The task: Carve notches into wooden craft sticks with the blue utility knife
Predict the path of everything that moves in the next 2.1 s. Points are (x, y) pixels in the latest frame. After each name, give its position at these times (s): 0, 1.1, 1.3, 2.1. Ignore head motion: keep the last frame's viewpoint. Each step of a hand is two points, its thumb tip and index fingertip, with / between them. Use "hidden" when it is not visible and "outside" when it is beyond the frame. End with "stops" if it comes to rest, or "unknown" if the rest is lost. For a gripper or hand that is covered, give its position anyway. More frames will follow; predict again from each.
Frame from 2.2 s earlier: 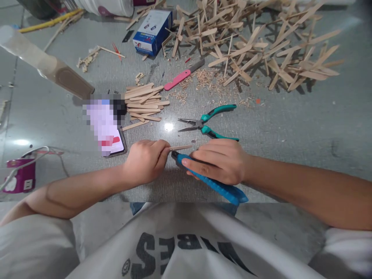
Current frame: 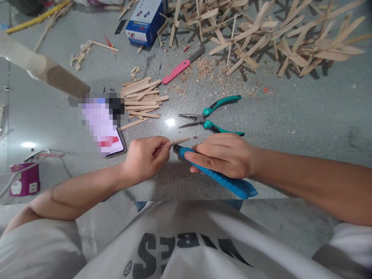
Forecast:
blue utility knife: (215, 174) (209, 175) (209, 175) (225, 167)
right hand: (192, 166)/(187, 159) (188, 164)/(183, 160) (188, 163)/(183, 160) (195, 158)/(188, 153)

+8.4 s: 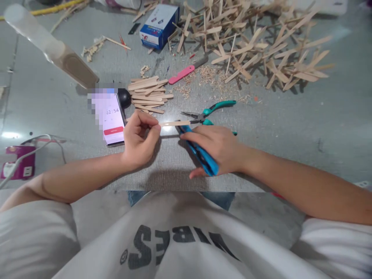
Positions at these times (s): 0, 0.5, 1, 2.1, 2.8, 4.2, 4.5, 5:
blue utility knife: (199, 152) (190, 145) stops
teal-handled needle-nose pliers: (206, 118) (208, 126) (208, 122) (203, 135) (203, 138) (204, 128) (200, 131) (201, 132)
notched wooden craft stick: (167, 124) (169, 123) (169, 122) (176, 121) (188, 139) (171, 119) (172, 119) (174, 122)
left hand: (160, 125)/(153, 129) (161, 130)/(158, 130) (160, 126)/(164, 124) (171, 135)/(169, 140) (174, 147)/(170, 154) (169, 128)/(164, 132) (168, 128)/(165, 133) (167, 132)/(168, 134)
right hand: (188, 180)/(180, 139) (194, 151)/(189, 118) (203, 128)/(208, 120) (200, 142)/(196, 132) (204, 153)/(193, 132) (200, 136)/(200, 121) (195, 139)/(198, 127) (196, 140)/(198, 125)

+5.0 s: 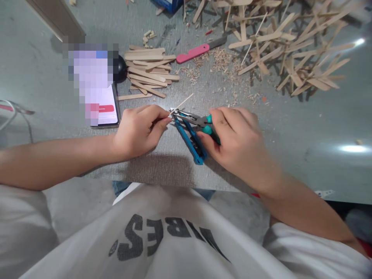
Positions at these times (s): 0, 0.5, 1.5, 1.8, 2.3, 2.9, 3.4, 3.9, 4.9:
teal-handled needle-nose pliers: (206, 125) (205, 123) (218, 106) stops
pink-handled small saw blade: (200, 50) (200, 50) (200, 50) (200, 50) (187, 37) (212, 176) (214, 146) (199, 143) (214, 148)
notched wooden craft stick: (177, 109) (174, 113) (179, 110) (178, 114) (178, 113) (178, 107) (179, 111) (179, 112) (181, 122)
left hand: (167, 119)/(167, 123) (166, 120)/(165, 125) (171, 118)/(161, 119) (173, 122)/(163, 122) (173, 119)/(162, 120) (167, 110)/(163, 115) (167, 112)/(165, 118) (168, 112)/(167, 119) (170, 123)/(169, 128)
right hand: (197, 133)/(202, 117) (196, 131)/(202, 120) (209, 112)/(214, 98) (212, 86)/(209, 81) (189, 42)/(192, 40) (193, 152)/(215, 174) (200, 149)/(191, 144) (192, 148)/(181, 156) (200, 141)/(206, 152)

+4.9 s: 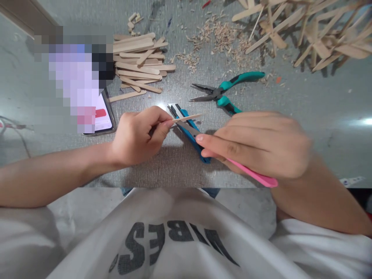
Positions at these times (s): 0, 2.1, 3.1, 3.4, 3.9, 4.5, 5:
pink-handled small saw blade: (224, 155) (209, 138) (198, 136) (209, 120) (255, 72) (242, 70) (242, 70)
notched wooden craft stick: (181, 120) (166, 118) (178, 104) (176, 106) (176, 110) (184, 116) (182, 117)
left hand: (169, 122)/(169, 129) (155, 109)/(145, 120) (168, 118)/(172, 98) (173, 120)/(172, 97) (168, 120)/(170, 105) (171, 124)/(176, 125) (167, 129)/(171, 130)
right hand: (205, 142)/(212, 154) (218, 150)/(197, 150) (185, 133)/(190, 142) (197, 119)/(195, 129) (244, 67)/(240, 76) (183, 87)/(179, 88) (167, 36)/(166, 47)

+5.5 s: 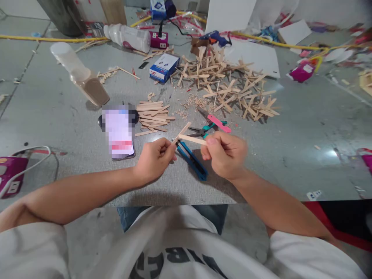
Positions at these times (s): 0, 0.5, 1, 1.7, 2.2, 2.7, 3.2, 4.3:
notched wooden craft stick: (180, 134) (179, 134) (177, 135) (180, 131) (186, 143) (190, 167) (191, 174) (189, 163)
plain wooden craft stick: (195, 140) (198, 141) (196, 144) (193, 140) (192, 146) (191, 163) (191, 168) hidden
left hand: (176, 146)/(172, 155) (174, 147)/(173, 155) (173, 148)/(175, 153) (173, 143)/(180, 140) (180, 146)/(184, 148) (185, 165)/(180, 171) (181, 169)/(181, 175) (186, 168)/(176, 169)
right hand: (207, 138)/(210, 158) (206, 134)/(207, 155) (204, 140)/(195, 159) (195, 140)/(204, 158) (193, 149)/(184, 147) (188, 162)/(188, 164) (189, 167)/(186, 169) (194, 162)/(188, 167)

